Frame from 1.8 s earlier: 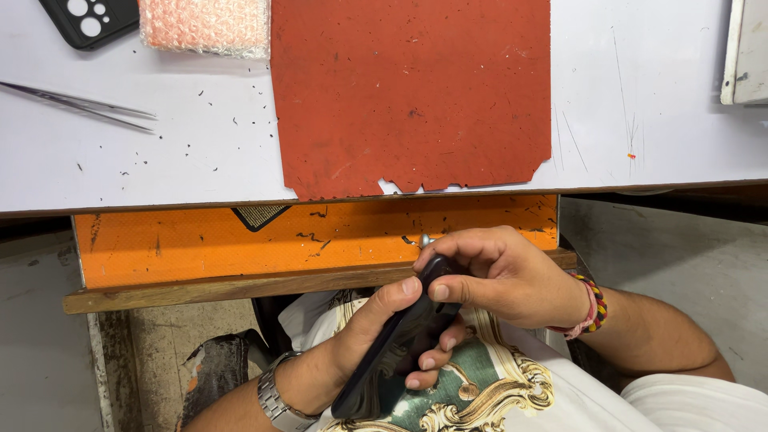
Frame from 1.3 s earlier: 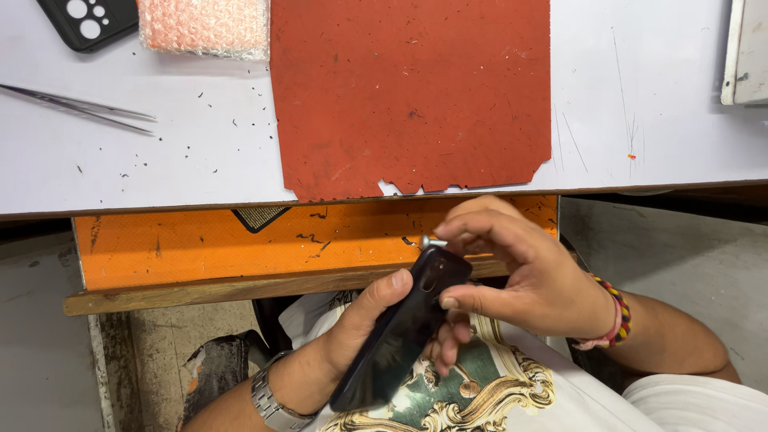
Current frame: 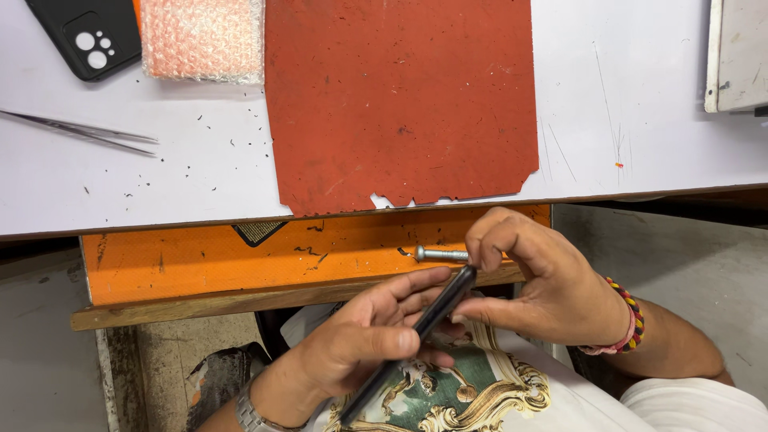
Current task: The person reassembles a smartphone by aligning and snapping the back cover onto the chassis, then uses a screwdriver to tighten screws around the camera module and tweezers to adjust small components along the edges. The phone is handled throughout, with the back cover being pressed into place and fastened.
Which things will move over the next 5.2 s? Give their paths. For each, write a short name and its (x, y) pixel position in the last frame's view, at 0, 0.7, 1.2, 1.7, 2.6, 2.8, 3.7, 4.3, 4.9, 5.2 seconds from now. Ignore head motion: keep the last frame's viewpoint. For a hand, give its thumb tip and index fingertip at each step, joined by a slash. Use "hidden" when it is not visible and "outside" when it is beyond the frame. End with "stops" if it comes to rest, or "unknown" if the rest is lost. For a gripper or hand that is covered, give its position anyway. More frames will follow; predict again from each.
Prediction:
dark teal smartphone: (412, 342) (429, 345) (433, 352) (415, 350) (393, 331) (413, 332) (421, 338) (419, 337) (390, 344) (396, 335)
left hand: (408, 329)/(451, 277) (441, 382)/(440, 279) (443, 394)/(448, 288) (414, 348)/(461, 285) (395, 305)/(445, 272) (413, 317)/(428, 255) (433, 311)/(428, 256) (421, 308)/(428, 259) (395, 303)/(450, 314) (400, 299)/(445, 279)
right hand: (463, 316)/(492, 270) (485, 330)/(515, 320) (508, 349)/(515, 338) (463, 318)/(497, 276) (448, 292)/(459, 252) (446, 317)/(469, 300) (456, 325)/(479, 306) (452, 327)/(462, 315) (447, 284)/(426, 266) (441, 287)/(454, 244)

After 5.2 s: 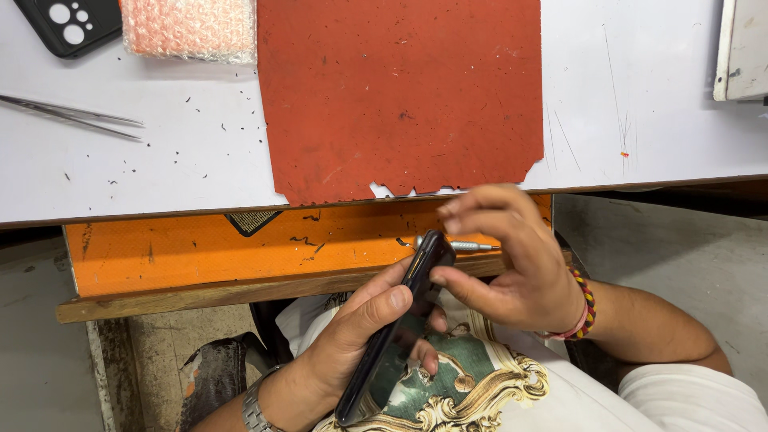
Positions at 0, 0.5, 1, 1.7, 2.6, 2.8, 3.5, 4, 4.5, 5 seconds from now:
dark teal smartphone: (395, 328) (402, 338) (403, 335) (399, 324) (392, 325) (383, 290) (283, 188) (293, 167) (287, 173) (283, 174)
silver precision screwdriver: (466, 246) (466, 246) (466, 246) (466, 246) (466, 246) (458, 246) (439, 245) (548, 230) (473, 238) (471, 229)
left hand: (399, 291)/(444, 270) (411, 306)/(447, 266) (408, 292)/(456, 272) (403, 293)/(419, 236) (371, 245)/(421, 246) (384, 334)/(371, 215) (242, 193)/(298, 119) (265, 163)/(305, 98) (265, 181)/(302, 102) (261, 188)/(306, 110)
right hand: (441, 279)/(456, 235) (451, 304)/(488, 263) (452, 282)/(452, 242) (438, 297)/(442, 228) (473, 300)/(442, 261) (475, 277)/(445, 232) (452, 255)/(448, 235) (484, 263)/(496, 241) (421, 226)/(452, 227) (424, 224)/(455, 226)

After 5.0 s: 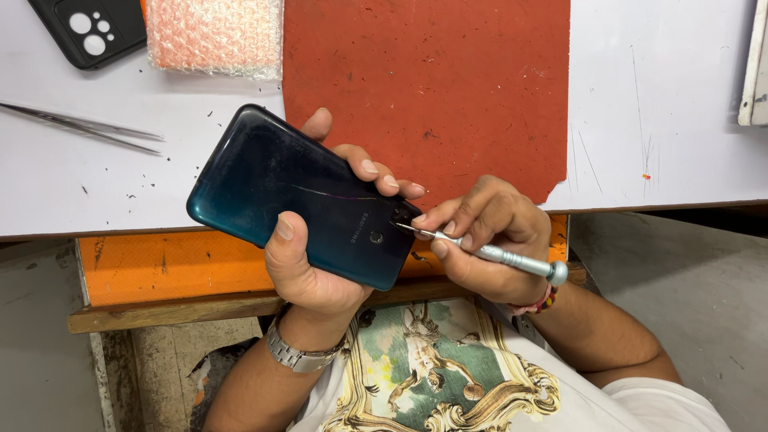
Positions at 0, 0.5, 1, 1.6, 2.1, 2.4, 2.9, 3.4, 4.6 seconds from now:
dark teal smartphone: (305, 197) (302, 195) (301, 192) (305, 191) (315, 228) (408, 269) (454, 322) (477, 336) (443, 324)
silver precision screwdriver: (492, 253) (494, 240) (502, 246) (529, 238) (495, 244) (477, 248) (448, 253) stops
left hand: (284, 214)/(328, 128) (289, 212)/(335, 127) (279, 203)/(329, 123) (281, 204)/(326, 124) (304, 244)/(305, 155) (383, 412)/(385, 212) (437, 290)/(495, 296) (455, 369)/(494, 292) (407, 298)/(481, 305)
right hand: (442, 244)/(474, 248) (444, 237)/(475, 237) (453, 236)/(482, 239) (490, 229)/(499, 223) (444, 279)/(432, 252) (498, 228)/(474, 200) (496, 314)/(506, 264) (488, 359)/(536, 327) (454, 317)/(461, 246)

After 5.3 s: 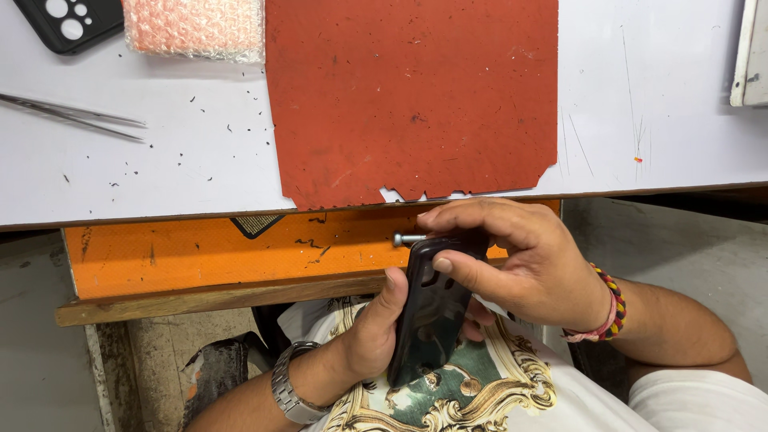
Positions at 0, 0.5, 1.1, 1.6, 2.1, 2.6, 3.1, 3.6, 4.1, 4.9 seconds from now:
dark teal smartphone: (434, 306) (452, 299) (440, 308) (436, 315) (448, 334) (456, 355) (470, 338) (471, 342) (457, 310) (438, 293)
left hand: (392, 269)/(480, 287) (430, 295)/(449, 276) (429, 289)/(433, 255) (416, 296)/(427, 260) (420, 346)/(423, 298) (426, 368)/(428, 326) (455, 362)/(460, 321) (468, 359)/(470, 342) (430, 305)/(450, 278) (419, 313)/(413, 251)
right hand: (444, 267)/(436, 227) (464, 266)/(446, 237) (467, 275)/(452, 251) (464, 287)/(453, 262) (489, 334)/(475, 304) (495, 356)/(481, 331) (507, 353)/(485, 299) (486, 344)/(466, 325) (483, 284)/(459, 233) (462, 279)/(420, 283)

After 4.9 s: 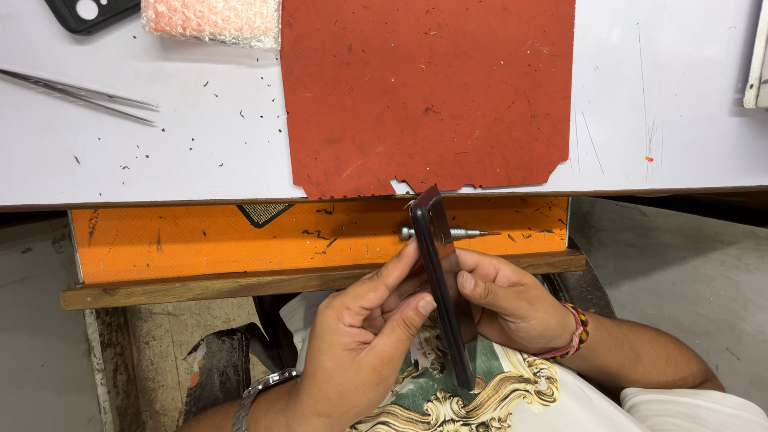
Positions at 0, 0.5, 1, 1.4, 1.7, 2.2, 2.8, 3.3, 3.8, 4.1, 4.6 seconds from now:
dark teal smartphone: (444, 288) (452, 294) (461, 298) (465, 307) (461, 290) (461, 294) (429, 288) (408, 290) (423, 301) (422, 287) (414, 307)
left hand: (426, 307)/(421, 245) (437, 311)/(430, 252) (445, 298)/(413, 237) (432, 288)/(426, 226) (438, 291)/(410, 191) (441, 282)/(423, 217) (412, 281)/(399, 255) (330, 268)/(410, 220) (336, 272)/(444, 224) (387, 275)/(439, 216) (408, 302)/(415, 270)
right hand: (469, 275)/(425, 278) (468, 275)/(415, 270) (472, 280)/(434, 293) (464, 284)/(447, 321) (480, 276)/(424, 264) (470, 270)/(434, 297) (478, 233)/(438, 281) (455, 297)/(436, 285) (448, 270)/(438, 242) (469, 298)/(460, 285) (484, 270)/(476, 246)

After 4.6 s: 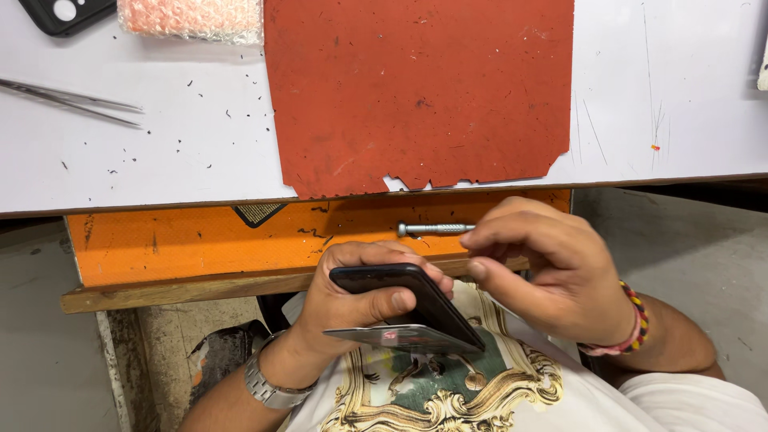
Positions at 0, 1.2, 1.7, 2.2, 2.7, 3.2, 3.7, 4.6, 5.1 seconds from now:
dark teal smartphone: (410, 306) (394, 334) (394, 334) (400, 339) (391, 335) (392, 318) (390, 324) (371, 338) (380, 325)
silver precision screwdriver: (442, 229) (536, 354) (527, 371) (521, 386) (519, 385) (536, 391) (519, 309) (425, 250) (425, 250)
metal tweezers: (72, 101) (72, 101) (72, 101) (72, 101) (72, 101) (72, 101) (72, 101) (28, 83) (399, 113)
left hand: (403, 301)/(411, 269) (397, 328)/(389, 296) (407, 326)/(398, 296) (411, 329)/(402, 299) (400, 327)/(393, 297) (356, 297)/(366, 273) (353, 287)/(365, 265) (341, 318)/(346, 292) (353, 316)/(355, 287)
right hand: (482, 267)/(473, 242) (479, 344)/(509, 344) (461, 350)/(493, 347) (459, 347)/(487, 358) (452, 353)/(479, 360) (471, 370)/(508, 373) (455, 271)/(472, 270) (111, 102)/(95, 77) (349, 147)/(357, 135)

